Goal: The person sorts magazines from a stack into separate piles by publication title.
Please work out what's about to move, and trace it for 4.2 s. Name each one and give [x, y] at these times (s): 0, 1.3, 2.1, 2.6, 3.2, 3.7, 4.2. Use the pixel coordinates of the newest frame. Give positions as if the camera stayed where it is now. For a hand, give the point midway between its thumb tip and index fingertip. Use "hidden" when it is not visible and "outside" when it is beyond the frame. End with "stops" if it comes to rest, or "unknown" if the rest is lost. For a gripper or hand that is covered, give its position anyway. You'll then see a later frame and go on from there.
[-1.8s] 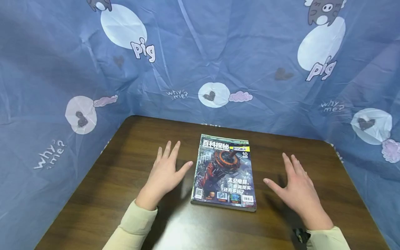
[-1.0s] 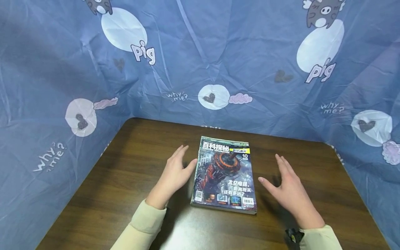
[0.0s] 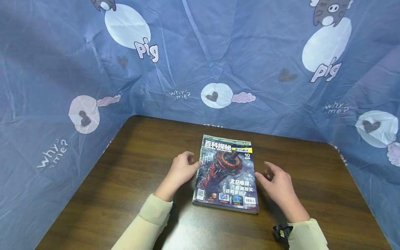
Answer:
left hand: [196, 157] [201, 164] [201, 165] [202, 164] [203, 164] [203, 163] [203, 161]
right hand: [256, 166] [251, 173] stops

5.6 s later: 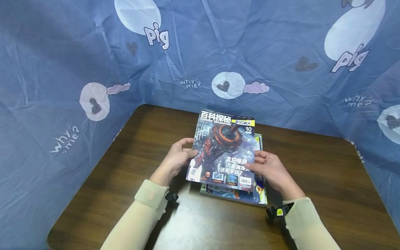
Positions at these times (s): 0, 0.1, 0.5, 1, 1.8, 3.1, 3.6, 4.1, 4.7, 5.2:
dark sci-fi magazine with red space station cover: [224, 149] [222, 148] [213, 145] [202, 144] [184, 138] [166, 131] stops
left hand: [196, 146] [195, 145] [186, 144] [177, 143] [161, 137] [147, 128] [145, 128] [145, 127] [144, 127] [142, 129]
right hand: [243, 157] [242, 156] [233, 152] [224, 150] [206, 143] [185, 139] [181, 137] stops

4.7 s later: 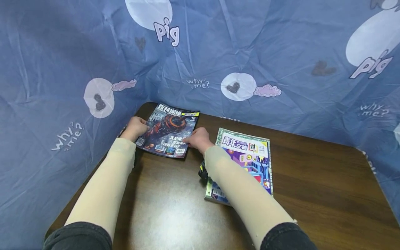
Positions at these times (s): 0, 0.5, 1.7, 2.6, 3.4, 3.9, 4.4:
left hand: [148, 126] [146, 129] [162, 123] [189, 123] [203, 134] [206, 139] [207, 146]
right hand: [185, 139] [185, 139] [190, 131] [213, 128] [244, 136] [261, 145] [269, 156]

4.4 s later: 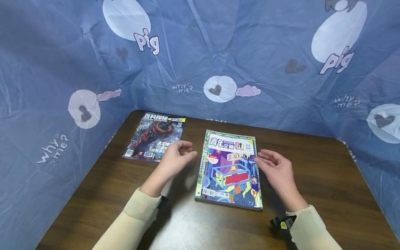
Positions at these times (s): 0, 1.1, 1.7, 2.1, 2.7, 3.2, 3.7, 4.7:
left hand: [193, 148] [196, 159] [199, 157] [199, 149] [206, 140] [207, 138] [207, 137] [212, 142]
right hand: [253, 152] [258, 164] [258, 165] [255, 168] [254, 171] stops

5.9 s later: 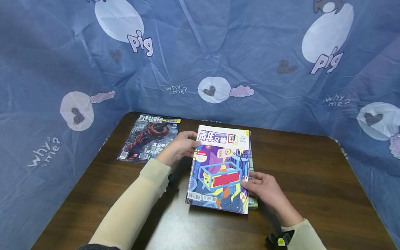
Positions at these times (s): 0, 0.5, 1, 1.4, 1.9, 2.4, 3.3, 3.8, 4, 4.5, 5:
purple and white magazine with colorful cartoon cover: [221, 167] [206, 174] [187, 185] [170, 198] [154, 206] [145, 209] [145, 208] [148, 210] stops
left hand: [200, 140] [187, 146] [171, 153] [157, 162] [146, 171] [138, 175] [134, 167] [141, 156] [147, 154] [165, 145] [181, 145]
right hand: [240, 174] [223, 185] [206, 198] [190, 210] [173, 216] [164, 219] [169, 217] [175, 207] [178, 200] [197, 176] [225, 159]

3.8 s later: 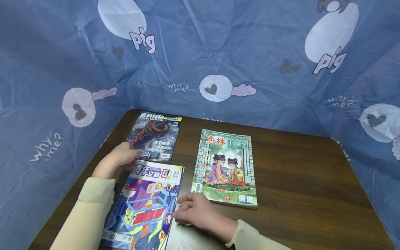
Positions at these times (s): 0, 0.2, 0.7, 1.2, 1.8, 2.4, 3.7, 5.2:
left hand: [141, 154] [147, 151] [165, 143] [182, 143] [192, 147] [192, 149] [196, 151] [200, 154]
right hand: [174, 205] [178, 197] [197, 175] [225, 158] [248, 155] [250, 158] [249, 159] [247, 162]

